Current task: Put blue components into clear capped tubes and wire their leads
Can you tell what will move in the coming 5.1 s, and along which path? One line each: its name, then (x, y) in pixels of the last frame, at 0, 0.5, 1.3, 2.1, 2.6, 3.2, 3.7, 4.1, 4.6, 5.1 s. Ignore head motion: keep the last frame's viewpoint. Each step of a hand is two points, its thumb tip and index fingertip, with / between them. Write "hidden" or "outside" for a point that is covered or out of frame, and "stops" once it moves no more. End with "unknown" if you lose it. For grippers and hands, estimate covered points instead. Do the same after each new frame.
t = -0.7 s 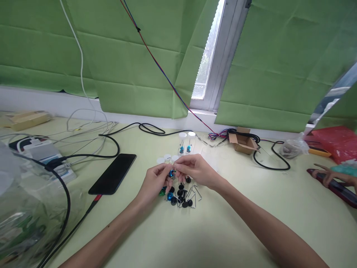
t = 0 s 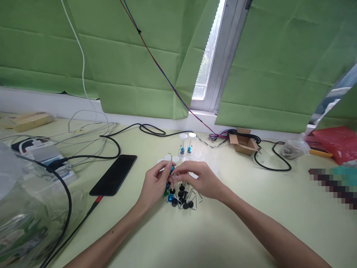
blue metal component: (172, 169) (183, 181) (179, 187) (180, 185) (183, 182) (181, 183) (183, 182) (182, 176) (187, 182) (195, 175)
small silver hex key: (171, 159) (186, 176) hidden hidden (187, 181) (188, 177) (189, 175) (192, 171) (192, 176) (199, 169)
left hand: (174, 165)/(177, 166) (185, 175)/(186, 183) (184, 173)/(182, 183) (185, 171)/(181, 184) (187, 173)/(186, 182) (185, 174)/(183, 181) (185, 176)/(185, 179) (184, 177)/(184, 175) (187, 183)/(190, 178) (176, 175)/(174, 180)
right hand: (177, 176)/(171, 177) (192, 189)/(185, 189) (193, 191)/(185, 192) (190, 190)/(183, 188) (192, 188)/(186, 186) (194, 179)/(189, 178) (190, 180)/(189, 188) (196, 175)/(194, 182) (195, 180)/(193, 185) (200, 173)/(200, 175)

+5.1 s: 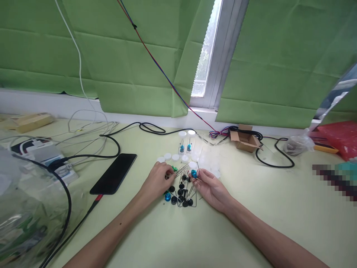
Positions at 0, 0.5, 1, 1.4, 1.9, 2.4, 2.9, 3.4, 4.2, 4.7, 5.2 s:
blue metal component: (194, 173) (196, 171) (196, 172) (195, 172) (193, 175) (191, 178) (192, 177) (192, 177) (191, 176) (182, 170) (185, 173)
small silver hex key: hidden hidden (180, 170) (179, 169) (184, 166) (187, 167) (187, 169) (188, 171) (185, 167) (184, 165) (184, 165)
left hand: (175, 173)/(174, 178) (175, 173)/(174, 179) (175, 171)/(175, 177) (175, 167)/(175, 171) (185, 167)/(183, 168) (188, 170)/(187, 172) (188, 172)/(187, 173) (189, 173)/(190, 176) (190, 176)/(193, 176) (183, 170)/(184, 170) (189, 173)/(191, 172)

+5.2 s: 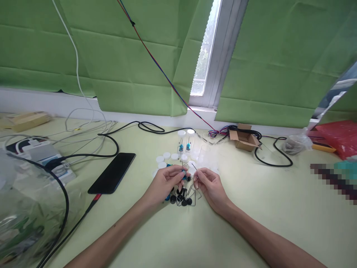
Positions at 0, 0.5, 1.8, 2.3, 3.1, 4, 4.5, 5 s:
small silver hex key: (195, 167) (195, 167) (190, 174) (189, 175) (189, 174) (189, 173) (189, 175) (190, 176)
left hand: (188, 172)/(190, 171) (186, 173)/(189, 167) (187, 175)/(188, 169) (186, 177)/(188, 170) (185, 177)/(186, 171) (187, 177)/(184, 175) (186, 179)/(186, 174) (186, 180)/(186, 177)
right hand: (198, 170)/(196, 177) (198, 170)/(197, 177) (193, 177)/(191, 182) (193, 177)/(192, 182) (194, 176)/(192, 175) (194, 176)/(193, 174) (197, 174)/(194, 180) (197, 171)/(194, 178)

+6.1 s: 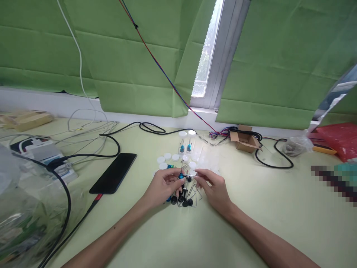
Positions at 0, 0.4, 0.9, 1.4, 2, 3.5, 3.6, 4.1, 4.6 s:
right hand: (196, 177)/(194, 173) (196, 176)/(195, 182) (196, 175)/(197, 188) (194, 181)/(194, 174) (195, 180)/(193, 181) (197, 177)/(195, 174) (197, 177)/(195, 174) (196, 177)/(198, 186) (196, 178)/(195, 175)

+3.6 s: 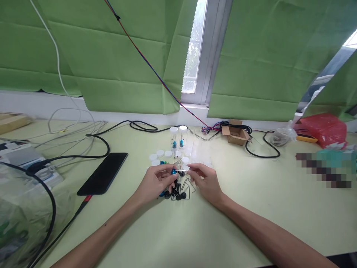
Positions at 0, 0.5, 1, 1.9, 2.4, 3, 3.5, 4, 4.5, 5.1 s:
right hand: (188, 171)/(187, 169) (187, 171)/(190, 180) (187, 173)/(186, 170) (188, 172)/(187, 176) (189, 170)/(192, 180) (189, 172)/(186, 168) (188, 171)/(188, 177) (187, 172)/(189, 181) (187, 174)/(184, 171) (188, 172)/(188, 178)

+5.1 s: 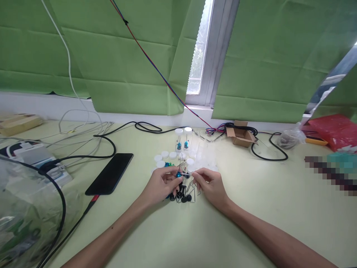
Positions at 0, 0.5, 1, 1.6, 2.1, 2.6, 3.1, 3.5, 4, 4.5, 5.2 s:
right hand: (194, 174)/(193, 180) (194, 171)/(193, 178) (193, 173)/(190, 171) (192, 172)/(194, 181) (193, 172)/(192, 179) (191, 176)/(190, 173) (193, 172)/(195, 182) (194, 171)/(197, 183) (196, 174)/(193, 171) (195, 172)/(195, 179) (194, 173)/(194, 182)

